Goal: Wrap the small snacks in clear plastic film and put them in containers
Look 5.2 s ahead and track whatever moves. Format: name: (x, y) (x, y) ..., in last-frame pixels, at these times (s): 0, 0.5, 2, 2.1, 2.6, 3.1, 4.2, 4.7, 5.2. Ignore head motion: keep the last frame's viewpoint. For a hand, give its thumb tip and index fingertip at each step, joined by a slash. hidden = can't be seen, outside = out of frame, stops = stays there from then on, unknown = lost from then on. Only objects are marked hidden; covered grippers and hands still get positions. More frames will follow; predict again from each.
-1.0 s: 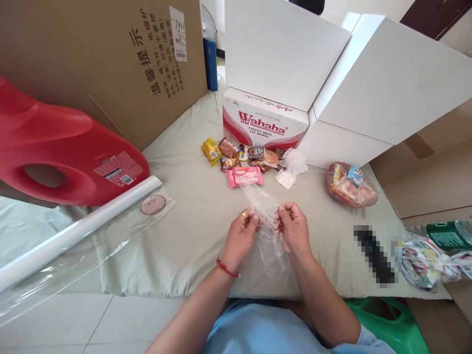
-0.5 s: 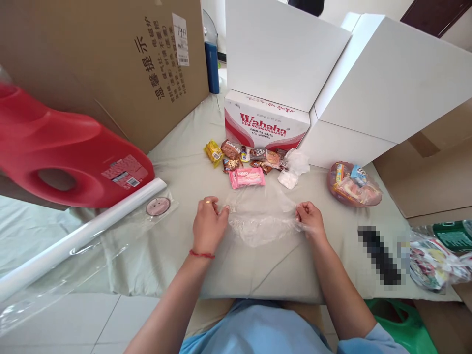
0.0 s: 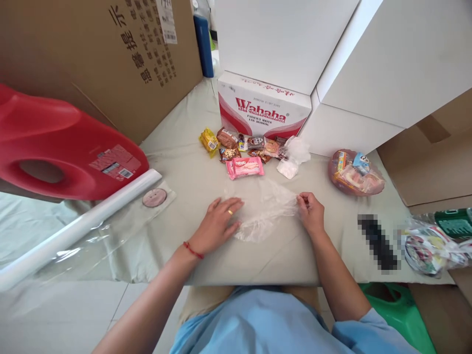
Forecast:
clear plastic film sheet: (265, 208) (261, 211) (276, 220) (276, 220) (269, 228) (269, 218) (269, 225) (270, 218) (282, 218)
left hand: (237, 220)/(244, 204) (230, 227)/(244, 207) (243, 216)/(233, 207) (247, 217)/(240, 211) (241, 220)/(232, 226) (241, 232)/(232, 222) (230, 231)/(218, 237) (227, 237)/(214, 235) (271, 241)/(256, 239)
right hand: (299, 197)/(298, 198) (278, 248)/(267, 225) (255, 256)/(251, 257) (254, 261)/(250, 259) (252, 215)/(253, 201) (251, 216)/(251, 204) (248, 220)/(251, 201) (249, 220)/(251, 202) (252, 218)/(251, 203)

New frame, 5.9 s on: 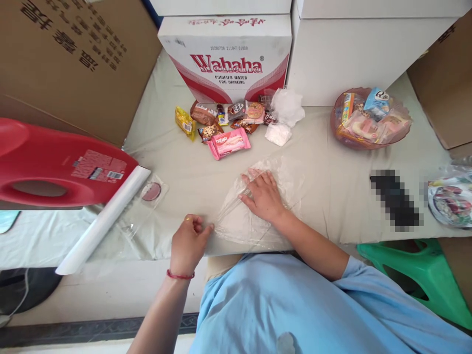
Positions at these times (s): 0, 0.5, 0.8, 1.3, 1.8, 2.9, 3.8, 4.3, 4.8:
clear plastic film sheet: (258, 205) (264, 206) (261, 202) (262, 201) (249, 202) stops
small pale pink snack packet: (254, 112) (254, 112) (254, 112) (254, 112) (254, 112) (262, 169) (253, 192) (262, 182) (244, 195)
left hand: (213, 224)/(203, 223) (235, 220)/(241, 214) (228, 205)/(222, 196) (235, 208)/(240, 194) (246, 227)/(236, 198) (236, 221)/(227, 196) (228, 200)/(224, 181) (228, 198)/(226, 181) (224, 198)/(226, 181)
right hand: (240, 195)/(240, 176) (239, 200)/(239, 176) (244, 194)/(240, 176) (245, 193)/(241, 177) (280, 177)/(279, 160) (266, 155)/(278, 158) (263, 196)/(258, 182) (266, 188)/(260, 181) (246, 190)/(242, 187)

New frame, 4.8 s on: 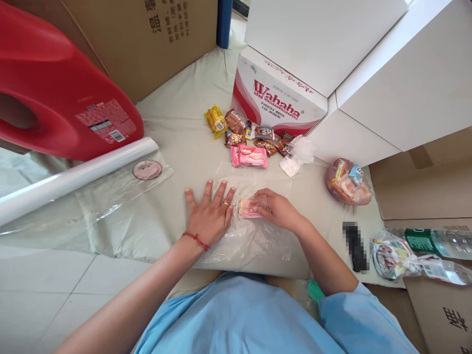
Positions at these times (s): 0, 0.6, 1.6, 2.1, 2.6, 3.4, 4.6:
clear plastic film sheet: (254, 218) (254, 218) (254, 218) (254, 218) (251, 202) (249, 193) (253, 207)
small yellow and blue candy packet: (250, 131) hidden (248, 208) (260, 208) (260, 208) (260, 208) (250, 207)
left hand: (231, 205)/(235, 189) (231, 205)/(235, 189) (230, 205)/(232, 187) (213, 231)/(228, 216) (217, 207)/(215, 208) (247, 216)/(255, 207) unknown
right hand: (256, 205)/(250, 200) (245, 129)/(247, 126) (252, 210)/(245, 202) (268, 265)/(265, 247) (285, 215)/(280, 217) (254, 182)/(254, 173) (252, 219)/(238, 212)

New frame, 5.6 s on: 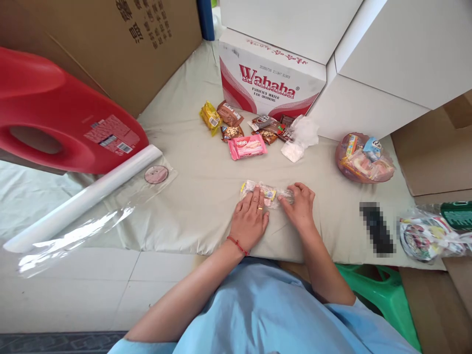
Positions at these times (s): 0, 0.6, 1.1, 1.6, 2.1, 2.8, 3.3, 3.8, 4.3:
clear plastic film sheet: (264, 195) (251, 188) (249, 192) (268, 190) (275, 197) (396, 155) (356, 145) stops
small pale pink snack packet: (260, 198) (251, 194) (250, 196) (267, 196) (276, 201) (397, 158) (356, 148) (355, 145) (354, 144)
small yellow and blue candy packet: (257, 191) (246, 187) (244, 192) (269, 187) (275, 193) (398, 152) (353, 141) (353, 139) hidden
left hand: (266, 212)/(265, 191) (265, 213)/(264, 197) (242, 223)/(250, 222) (238, 211)/(241, 206) (274, 197)/(273, 194) (286, 189)/(284, 191) (284, 186)/(283, 188) (282, 185)/(285, 185) (272, 181)/(280, 173)
right hand: (284, 195)/(288, 189) (255, 180)/(254, 183) (238, 203)/(245, 186) (279, 181)/(274, 177) (278, 196)/(274, 188) (404, 146)/(407, 142) (363, 135)/(367, 133) (362, 130)/(354, 133) (300, 117)/(304, 109)

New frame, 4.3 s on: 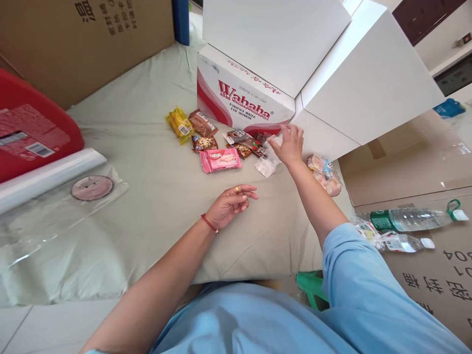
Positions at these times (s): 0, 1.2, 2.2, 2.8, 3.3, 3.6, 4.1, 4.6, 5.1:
second clear plastic film sheet: (275, 149) (241, 180) (247, 184) (254, 198) (250, 193) (251, 189) (254, 206) (256, 217) (246, 229)
left hand: (249, 198)/(255, 190) (234, 180)/(234, 184) (232, 177)/(243, 181) (220, 172)/(233, 169) (224, 172)/(234, 175) (209, 166)/(220, 168) (221, 213)/(212, 209) (245, 253)/(243, 214) (209, 210)/(204, 223)
right hand: (274, 139)/(276, 132) (264, 182)/(265, 177) (260, 188)/(260, 186) (271, 234)/(265, 234) (267, 201)/(268, 198) (279, 205)/(281, 206) (284, 207)/(287, 211) (279, 210)/(281, 214) (282, 217)/(283, 218)

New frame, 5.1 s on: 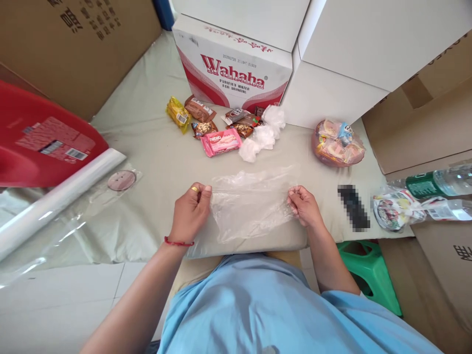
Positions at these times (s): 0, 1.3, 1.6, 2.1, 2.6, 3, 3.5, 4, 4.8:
second clear plastic film sheet: (252, 205) (242, 212) (243, 212) (240, 211) (239, 207) (244, 211) (251, 211) (240, 210) (240, 210)
left hand: (211, 188)/(209, 201) (208, 187)/(198, 193) (212, 192)/(212, 211) (207, 182)/(204, 165) unknown
right hand: (287, 190)/(291, 192) (279, 188)/(281, 190) (279, 188)/(280, 190) (278, 189)/(279, 191) (278, 189)/(278, 190) (282, 189)/(283, 183) (293, 196)/(292, 195) (246, 208)/(240, 192) (236, 111)/(231, 110)

